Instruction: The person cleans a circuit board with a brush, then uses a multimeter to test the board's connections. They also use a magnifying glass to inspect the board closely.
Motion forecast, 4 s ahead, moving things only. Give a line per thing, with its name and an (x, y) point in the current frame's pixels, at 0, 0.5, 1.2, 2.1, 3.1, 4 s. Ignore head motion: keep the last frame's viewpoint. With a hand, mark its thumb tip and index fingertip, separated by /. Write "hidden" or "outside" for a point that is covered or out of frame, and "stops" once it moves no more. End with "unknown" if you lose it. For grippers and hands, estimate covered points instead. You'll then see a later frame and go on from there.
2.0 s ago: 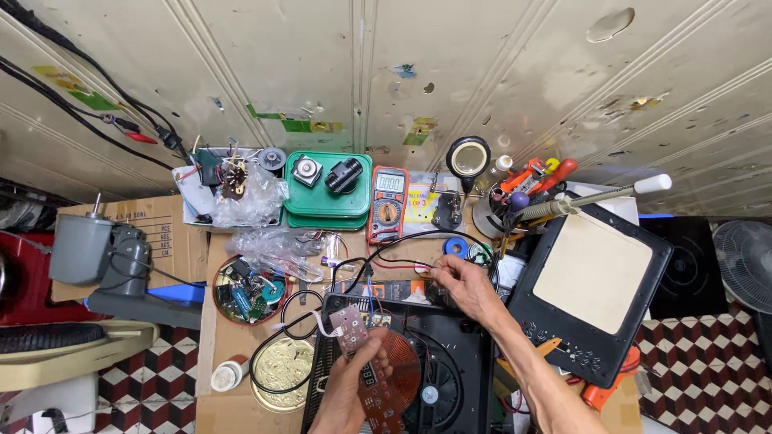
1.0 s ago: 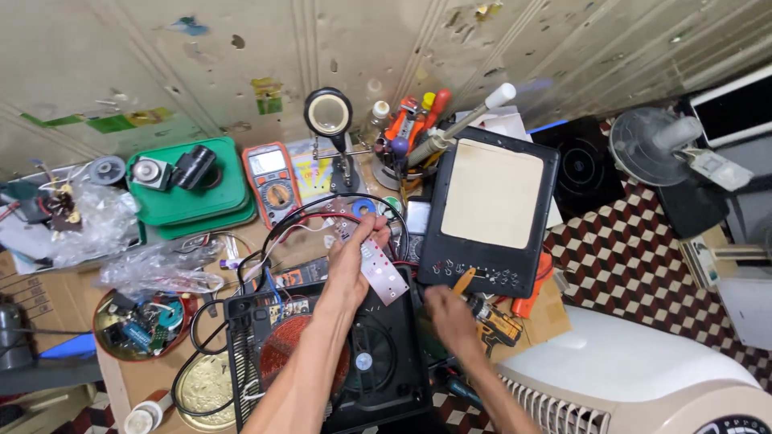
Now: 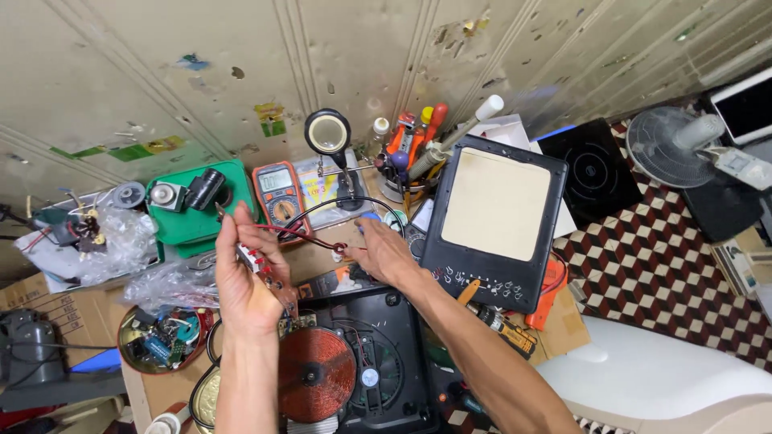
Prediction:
red-brown display circuit board: (258, 265) (309, 335) (314, 431) outside outside outside
red and black multimeter probes: (289, 234) (374, 193) (358, 372) (393, 424) (449, 358) (410, 379)
left hand: (232, 222)/(244, 208) (292, 291)/(310, 286) (309, 392)/(319, 385) outside/(334, 428) outside/(317, 401) (335, 433)/(344, 398)
right hand: (347, 250)/(359, 221) (374, 191)/(364, 195) (352, 386)/(373, 390) (385, 344)/(358, 387) (449, 359)/(429, 349) (404, 396)/(400, 398)

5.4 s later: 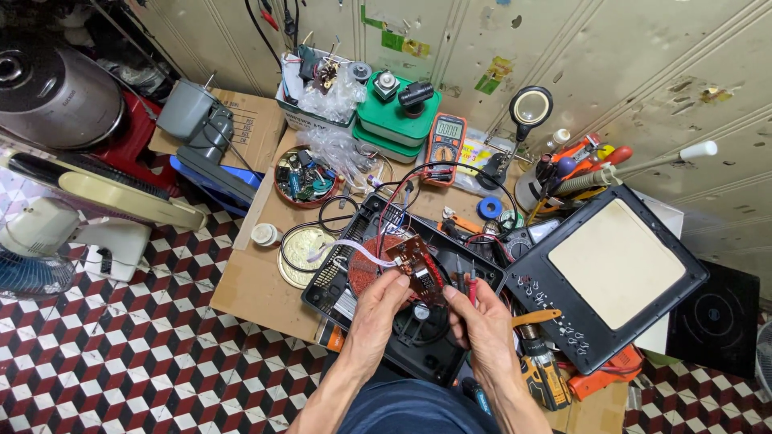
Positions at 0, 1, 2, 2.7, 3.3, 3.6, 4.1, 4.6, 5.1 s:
red-brown display circuit board: (419, 270) (415, 273) (418, 275) (435, 280) (428, 261) (423, 260) (421, 257) (419, 256) (415, 254)
red and black multimeter probes: (468, 291) (493, 289) (498, 290) (521, 279) (513, 284) (438, 313) (435, 308) (431, 309) (427, 307)
left hand: (404, 278)/(424, 274) (387, 278)/(393, 265) (396, 286)/(404, 277) (364, 257)/(350, 233) (384, 270)/(399, 274) (383, 272)/(398, 272) (383, 274)/(393, 271) (380, 278)/(394, 277) (377, 276)/(391, 273)
right hand: (449, 290)/(451, 290) (477, 283)/(479, 303) (484, 279)/(475, 289) (503, 269)/(505, 290) (512, 283)/(495, 289) (438, 318)/(425, 314) (436, 311)/(421, 306) (434, 312)/(417, 308) (428, 314)/(416, 305)

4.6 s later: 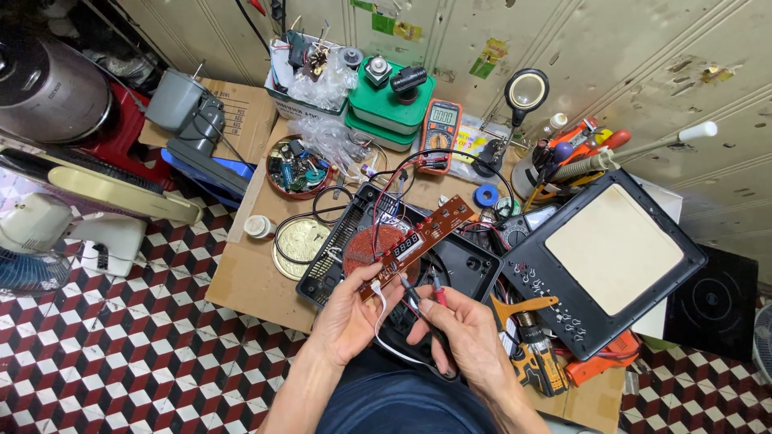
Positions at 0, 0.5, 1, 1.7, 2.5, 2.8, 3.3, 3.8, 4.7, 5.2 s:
left hand: (375, 268)/(389, 266) (372, 265)/(386, 262) (374, 266)/(390, 252) (378, 267)/(397, 263) (377, 261)/(405, 257) (376, 259)/(404, 257) (374, 258)/(402, 254) (377, 264)/(407, 261) (380, 265)/(398, 259) (397, 276)/(402, 259)
right hand: (429, 300)/(413, 297) (424, 303)/(412, 294) (425, 298)/(419, 291) (428, 297)/(424, 295) (432, 296)/(424, 292) (434, 300)/(426, 289) (449, 306)/(445, 288) (423, 314)/(417, 317) (420, 298)/(426, 299) (421, 293)/(428, 296)

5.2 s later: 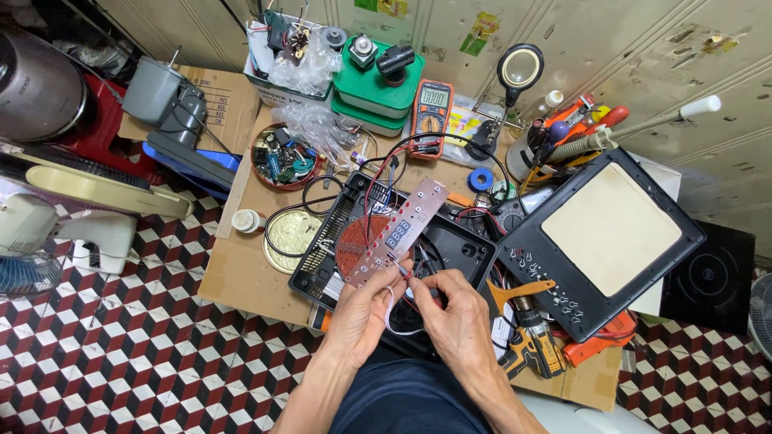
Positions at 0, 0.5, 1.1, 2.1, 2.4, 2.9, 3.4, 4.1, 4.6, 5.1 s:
red-brown display circuit board: (399, 234) (398, 233) (398, 234) (400, 240) (403, 244) stops
left hand: (390, 268)/(396, 249) (394, 273)/(394, 251) (392, 273)/(394, 252) (392, 279)/(393, 257) (394, 280)/(395, 265) stops
right hand: (416, 285)/(423, 286) (415, 286)/(422, 284) (415, 288)/(420, 287) (430, 285)/(423, 266) (426, 286)/(415, 267) stops

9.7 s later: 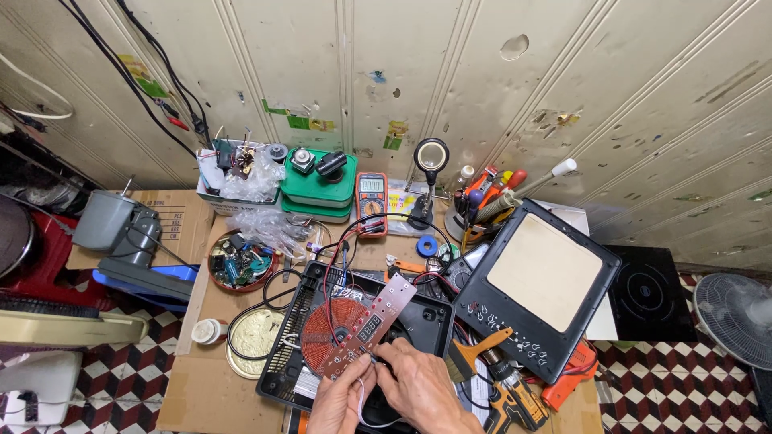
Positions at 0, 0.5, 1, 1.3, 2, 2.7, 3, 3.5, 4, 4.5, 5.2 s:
red-brown display circuit board: (370, 327) (373, 324) (376, 322) (375, 321) (373, 324) (365, 328) (363, 327) (361, 329) (352, 331) (357, 351) (350, 347)
red and black multimeter probes: (380, 359) (383, 356) (385, 352) (385, 351) (381, 357) (371, 363) (370, 363) (368, 364) (427, 343) stops
left hand: (361, 360)/(357, 344) (364, 358)/(360, 341) (365, 355)/(360, 337) (365, 353)/(360, 337) (362, 356)/(359, 340) (355, 362)/(351, 344) (353, 362)/(349, 344) (352, 364)/(345, 344) (327, 361)/(337, 347) (316, 363)/(335, 355) (311, 361)/(331, 352)
right hand: (381, 368)/(377, 352) (383, 367)/(379, 350) (385, 361)/(382, 345) (385, 359)/(382, 343) (380, 366)/(378, 348) (371, 374)/(366, 353) (369, 372)/(365, 352) (367, 371)/(365, 356) (426, 335)/(415, 328) (424, 339)/(406, 318) (418, 337)/(405, 315)

